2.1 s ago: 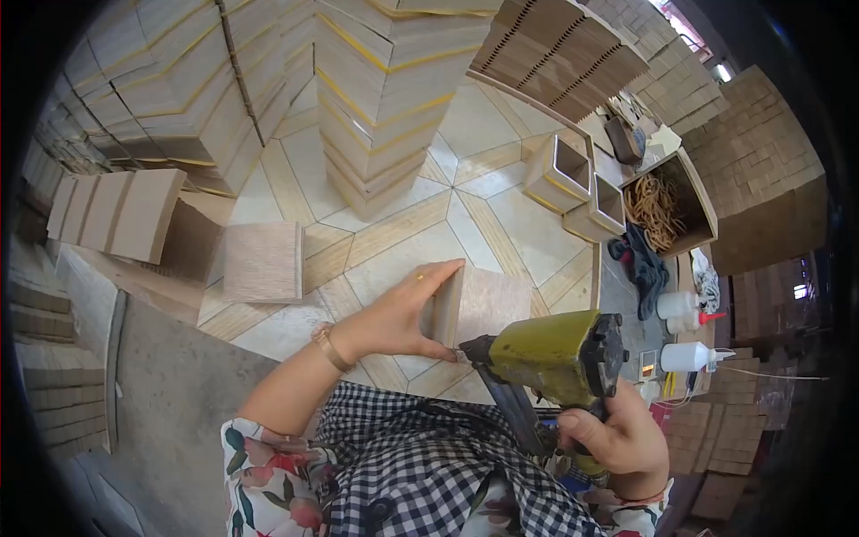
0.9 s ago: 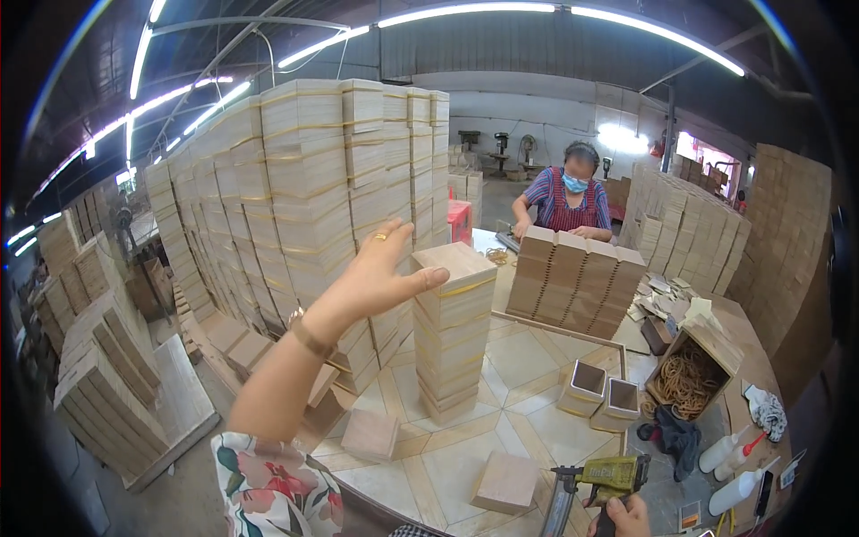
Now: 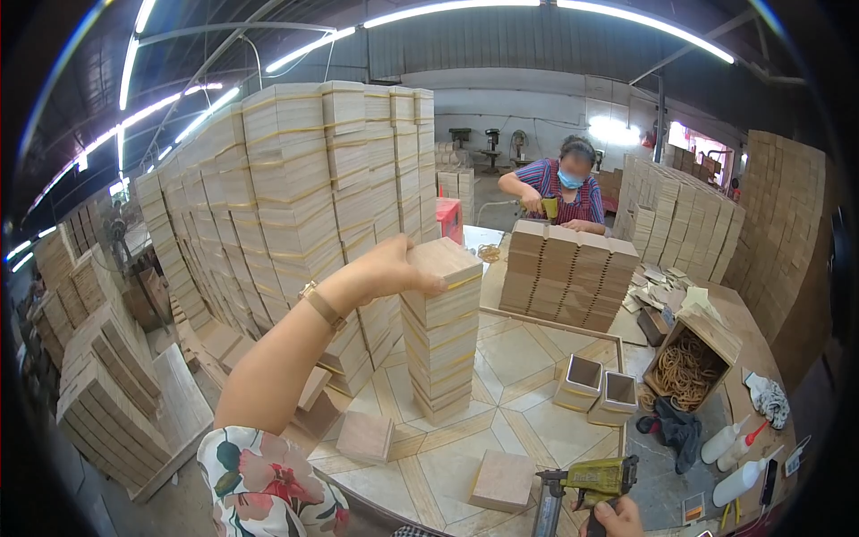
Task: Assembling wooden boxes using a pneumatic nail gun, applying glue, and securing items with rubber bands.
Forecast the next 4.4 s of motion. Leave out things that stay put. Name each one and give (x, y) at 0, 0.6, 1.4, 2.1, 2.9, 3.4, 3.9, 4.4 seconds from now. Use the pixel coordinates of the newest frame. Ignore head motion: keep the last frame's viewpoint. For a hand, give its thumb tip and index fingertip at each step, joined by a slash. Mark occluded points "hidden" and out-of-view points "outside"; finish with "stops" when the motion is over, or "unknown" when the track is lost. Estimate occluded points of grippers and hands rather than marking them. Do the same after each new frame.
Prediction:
green pneumatic nail gun: (593, 486) (604, 494) outside (643, 528) (639, 523) (609, 516) (604, 519) (610, 512)
closed wooden box with rubber band: (442, 273) (446, 267) (574, 490) stops
left hand: (442, 288)/(416, 257) (440, 272)/(412, 216) (546, 517)/(572, 461) (548, 517)/(564, 463) (546, 520)/(562, 462) (513, 536)/(546, 484) (516, 527)/(540, 489) (517, 525)/(540, 487)
right hand: (597, 511)/(593, 500) (609, 514)/(602, 505) outside outside/(641, 536) outside/(641, 533) outside/(612, 524) outside/(606, 529) outside/(614, 524)

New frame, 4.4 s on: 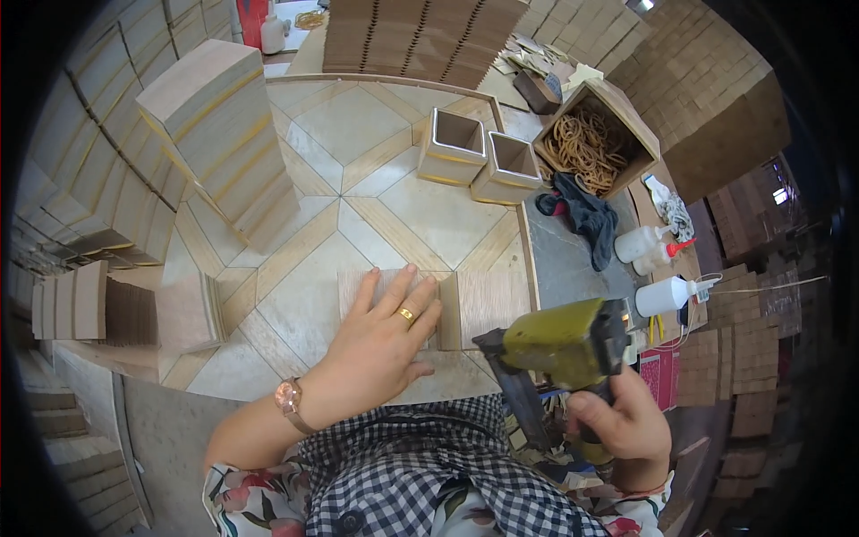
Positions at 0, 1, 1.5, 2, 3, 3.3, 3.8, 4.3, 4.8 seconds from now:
green pneumatic nail gun: (557, 349) (541, 266) (599, 283) (591, 282) (588, 275) (603, 283) (597, 294) stops
left hand: (426, 370)/(438, 310) (458, 376)/(473, 339) (460, 372)/(471, 342) unknown
right hand: (571, 405)/(564, 364) (547, 311)/(543, 279) (607, 325)/(601, 298) (597, 319)/(591, 302) (602, 313)/(599, 292) (613, 315)/(606, 307) (604, 328)/(596, 310) (598, 332)/(594, 307) (594, 331)/(588, 308)

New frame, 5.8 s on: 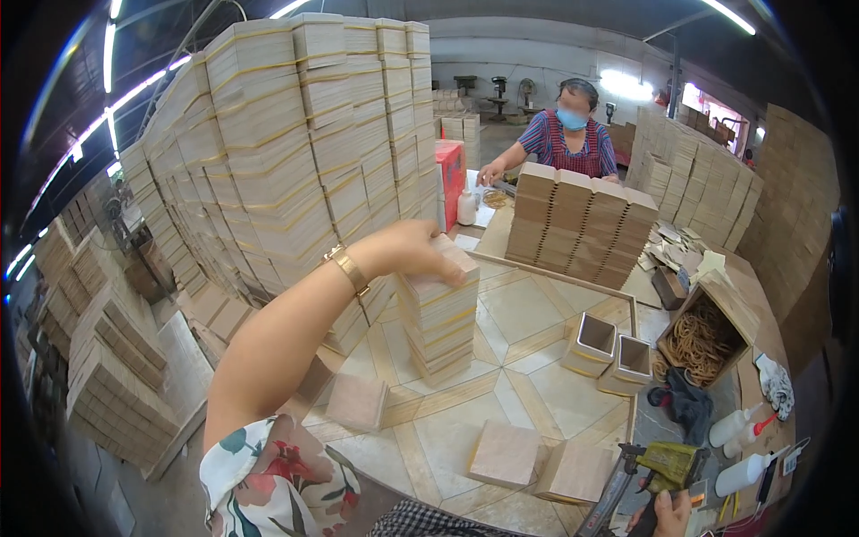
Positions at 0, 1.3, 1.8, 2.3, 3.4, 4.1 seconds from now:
green pneumatic nail gun: (666, 470) (668, 470) (679, 501) (664, 496) (664, 487) (664, 484)
closed wooden box with rubber band: (506, 455) (506, 455) (506, 455) (498, 345) (432, 222) (461, 213)
left hand: (458, 284)/(435, 243) (437, 290)/(417, 249) (464, 485)/(493, 404) (456, 411)/(434, 267) (426, 235)/(389, 186) (480, 423)/(460, 327)
right hand: (659, 499)/(661, 482) (668, 496)/(668, 484) (678, 524)/(675, 512) (664, 522)/(662, 516) (662, 510)/(660, 506) (663, 509)/(660, 500)

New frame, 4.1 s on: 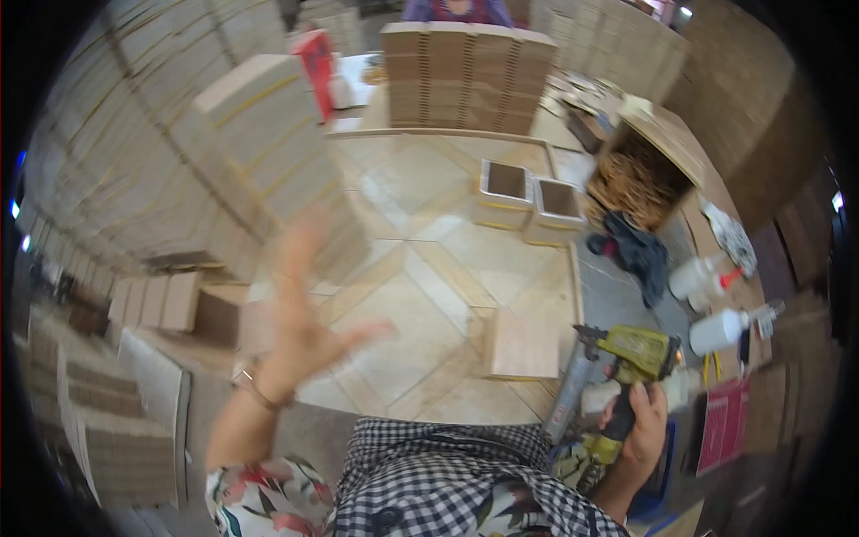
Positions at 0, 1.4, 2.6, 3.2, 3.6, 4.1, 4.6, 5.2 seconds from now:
green pneumatic nail gun: (631, 357) (603, 348) (606, 351) (600, 365) (609, 354) (580, 360) (583, 358) (566, 360)
closed wooden box with rubber band: (522, 342) (214, 46) (212, 26) stops
open wooden box frame with rubber band: (502, 193) (502, 193) (502, 193) (502, 208) (451, 298) (434, 359) stops
thin square plywood panel: (263, 335) (263, 335) (263, 335) (263, 335) (263, 335) (269, 331) (274, 328) (416, 366)
left hand: (379, 324)/(310, 217) (210, 74)/(202, 64) (392, 256)/(339, 169) (484, 240)/(478, 185) (432, 343)/(421, 269) (318, 395)/(305, 322) (279, 368)/(270, 300) (406, 419)/(420, 338)
right hand: (637, 387)/(631, 375) (614, 366)/(601, 371) (616, 367)/(601, 364) (602, 387)/(590, 388) (617, 376)/(604, 369) (595, 382)/(584, 369) (594, 374)/(579, 372) (574, 377)/(560, 371)

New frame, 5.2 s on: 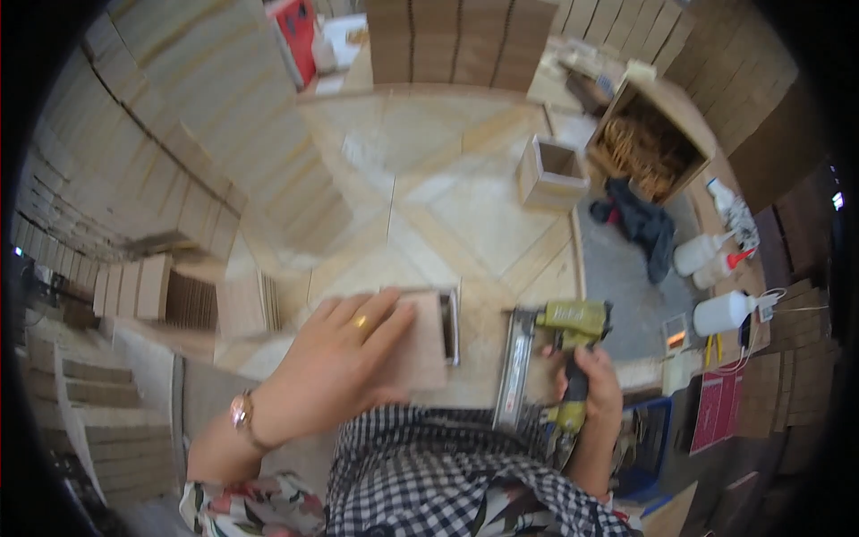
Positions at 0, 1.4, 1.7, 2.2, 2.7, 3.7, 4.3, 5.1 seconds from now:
green pneumatic nail gun: (569, 330) (566, 331) (567, 333) (561, 336) (566, 330) (569, 333) (574, 333) (581, 316)
thin square plywood panel: (403, 341) (422, 331) (424, 331) (422, 334) (422, 326) (428, 332) (426, 331) (436, 309)
left hand: (394, 399)/(407, 307) (419, 390)/(432, 307) (419, 382)/(431, 305) (420, 387)/(430, 301) (397, 386)/(384, 285) (402, 382)/(397, 297) (400, 394)/(395, 298) (407, 367)/(397, 270)
right hand: (578, 349)/(563, 342) (578, 354)/(559, 346) (578, 355)/(560, 345) (571, 355)/(555, 347) (572, 350)/(558, 339) (574, 356)/(560, 350) (583, 363)/(567, 364) (591, 336)/(574, 334)

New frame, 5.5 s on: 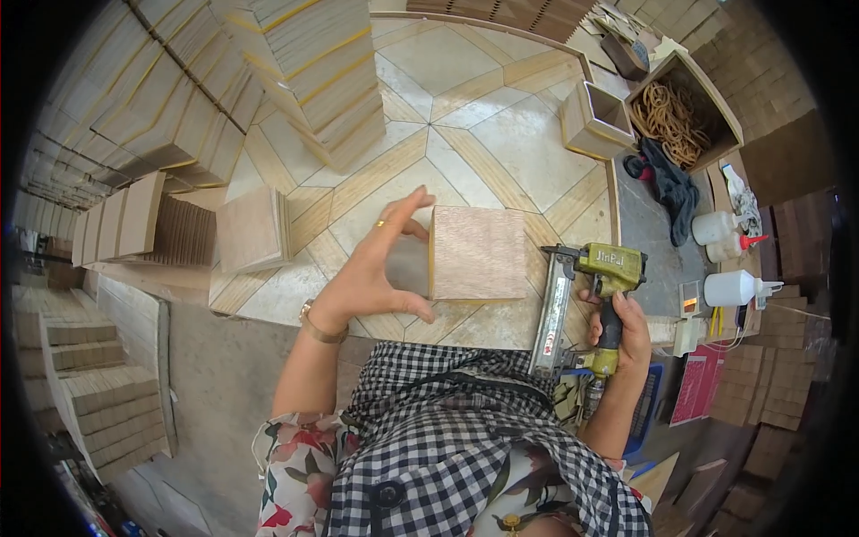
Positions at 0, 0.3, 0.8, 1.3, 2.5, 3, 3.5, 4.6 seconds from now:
green pneumatic nail gun: (604, 274) (600, 269) (626, 278) (622, 308) (640, 260) (614, 215) (607, 212) (537, 178)
left hand: (435, 329)/(430, 195) (447, 327)/(441, 187) (460, 308)/(451, 202) (459, 299)/(457, 198) (448, 322)/(437, 189) (440, 311)/(439, 209) (437, 311)/(438, 211) (448, 314)/(444, 213)
right hand: (617, 293)/(595, 291) (613, 288)/(594, 279) (630, 315)/(615, 297) (629, 368)/(623, 315) (640, 329)/(639, 276) (624, 276)/(617, 233) (621, 272)/(614, 230) (560, 234)/(555, 203)

